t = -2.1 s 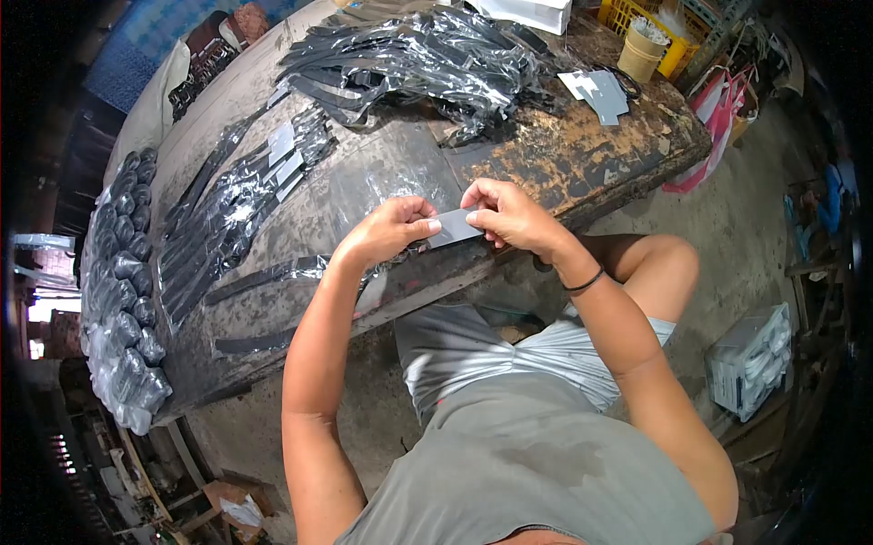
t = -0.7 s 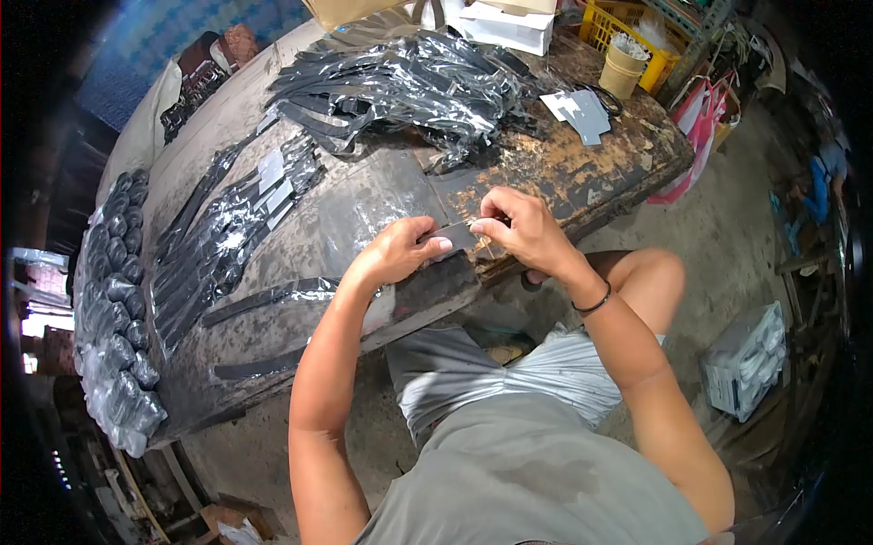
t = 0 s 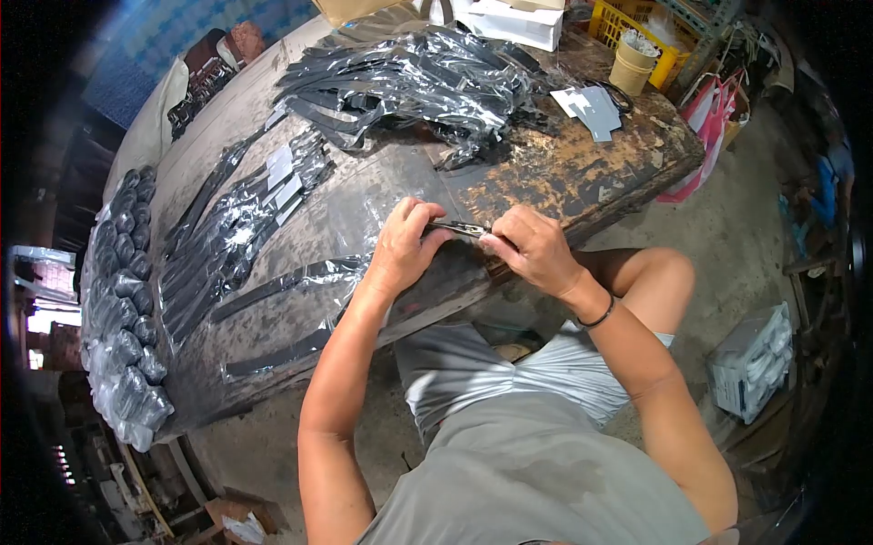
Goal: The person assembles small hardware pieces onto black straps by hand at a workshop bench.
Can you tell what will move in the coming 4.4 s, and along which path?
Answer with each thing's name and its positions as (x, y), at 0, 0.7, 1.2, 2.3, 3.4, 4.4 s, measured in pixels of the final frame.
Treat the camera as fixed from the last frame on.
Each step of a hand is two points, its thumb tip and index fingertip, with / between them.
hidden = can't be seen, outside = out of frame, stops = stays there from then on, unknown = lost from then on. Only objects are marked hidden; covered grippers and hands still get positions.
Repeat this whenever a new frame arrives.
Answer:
grey cardboard tag: (458, 232) (458, 238) (471, 227) (470, 223) (495, 205) (485, 214)
left hand: (442, 234)/(439, 211) (435, 234)/(438, 218) (469, 238)/(463, 222) (482, 232)/(471, 224) (507, 222)/(499, 215) (482, 230)/(477, 224)
right hand: (486, 242)/(497, 236) (490, 246)/(499, 235) (491, 218)/(495, 206) (499, 227)/(487, 211) (512, 195)/(516, 191) (505, 196)/(505, 197)

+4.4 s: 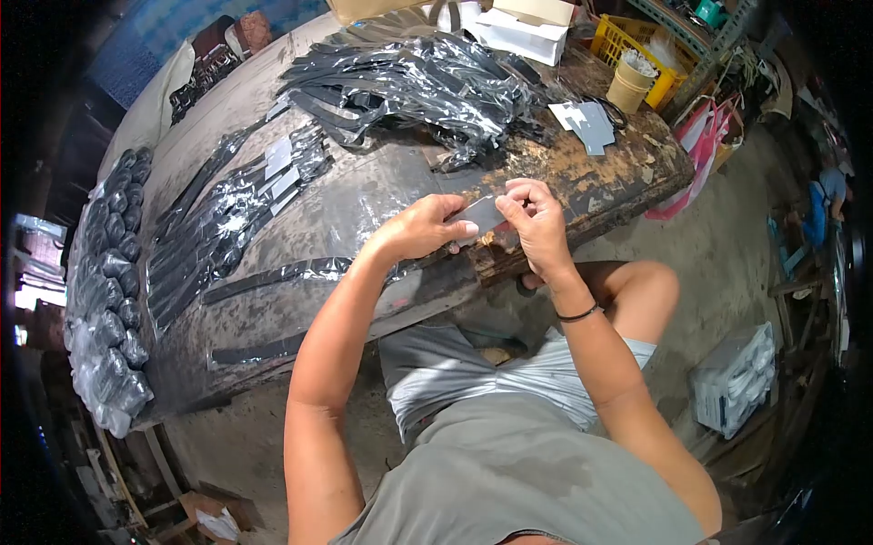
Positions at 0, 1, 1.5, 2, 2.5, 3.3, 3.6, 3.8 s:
black strap in clear plastic sleeve: (331, 272) (325, 273) (362, 275) (359, 260) (297, 267) (242, 233) (229, 242) (229, 242)
grey cardboard tag: (479, 217) (465, 218) (489, 191) (560, 115) (494, 96) (295, 196) (284, 200) (284, 200)
left hand: (476, 231)/(470, 225) (453, 247)/(443, 238) (375, 304)/(359, 224) (305, 319)/(298, 275) (249, 346)/(241, 314) (213, 273)/(180, 269) (204, 274)/(169, 274) (232, 274)/(189, 266)
right hand: (500, 200)/(500, 201) (502, 198)/(495, 214) (534, 158)/(526, 171) (613, 81)/(600, 83) (540, 55)/(532, 62) (298, 153)/(310, 139) (345, 140)/(355, 133) (429, 142)/(445, 97)

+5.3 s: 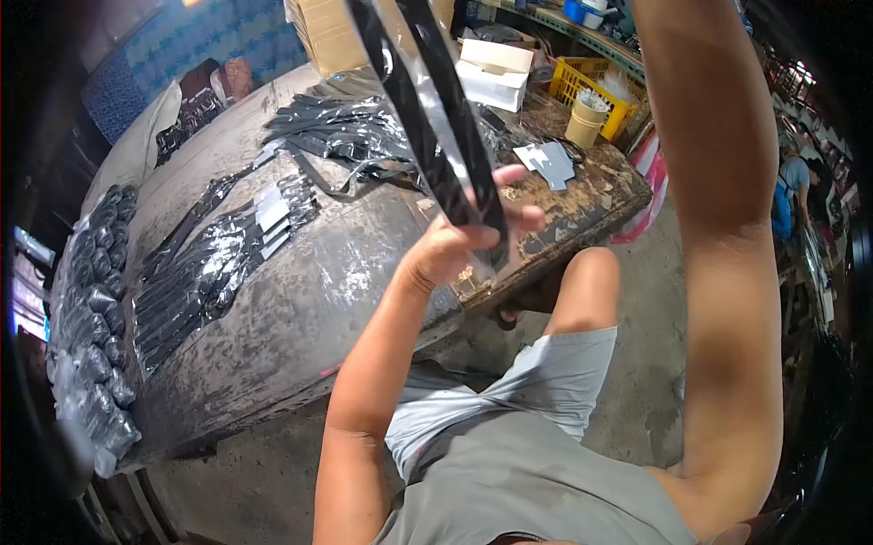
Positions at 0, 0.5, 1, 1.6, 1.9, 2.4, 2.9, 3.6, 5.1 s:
black strap in clear plastic sleeve: hidden (360, 249) (331, 310) (331, 310) (331, 310) (331, 310) (331, 310) (324, 316) (322, 317)
grey cardboard tag: hidden hidden hidden (556, 166) (549, 160) (552, 185) (455, 301) (407, 298) (407, 298)

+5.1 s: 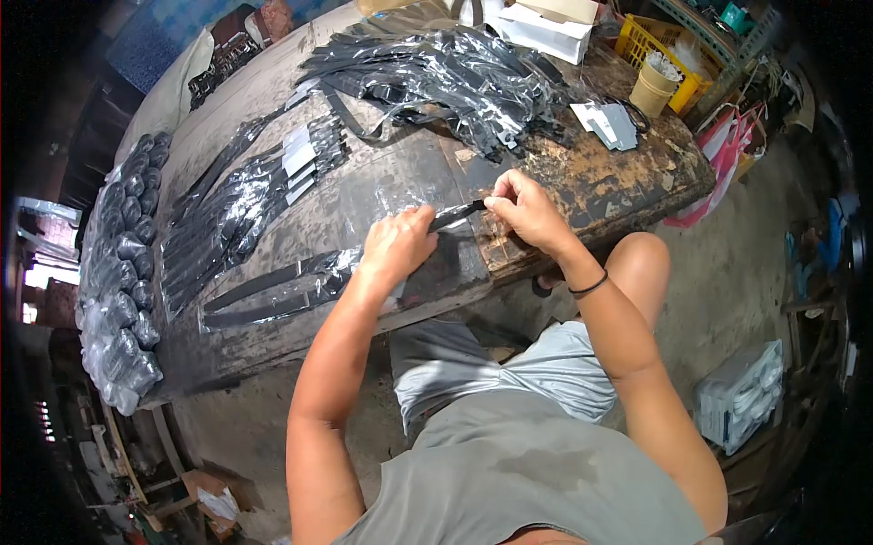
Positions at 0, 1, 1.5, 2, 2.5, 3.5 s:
grey cardboard tag: (398, 289) hidden hidden (425, 276) (448, 248) (432, 270)
left hand: (433, 236)/(422, 224) (437, 238)/(417, 248) (465, 222)/(448, 205) (465, 220)/(452, 200) (460, 220)/(457, 214) (468, 234)/(462, 228)
right hand: (488, 200)/(499, 199) (495, 184)/(504, 180) (493, 185)/(502, 181) (488, 214)/(485, 209) (500, 218)/(501, 213) (484, 227)/(472, 212)

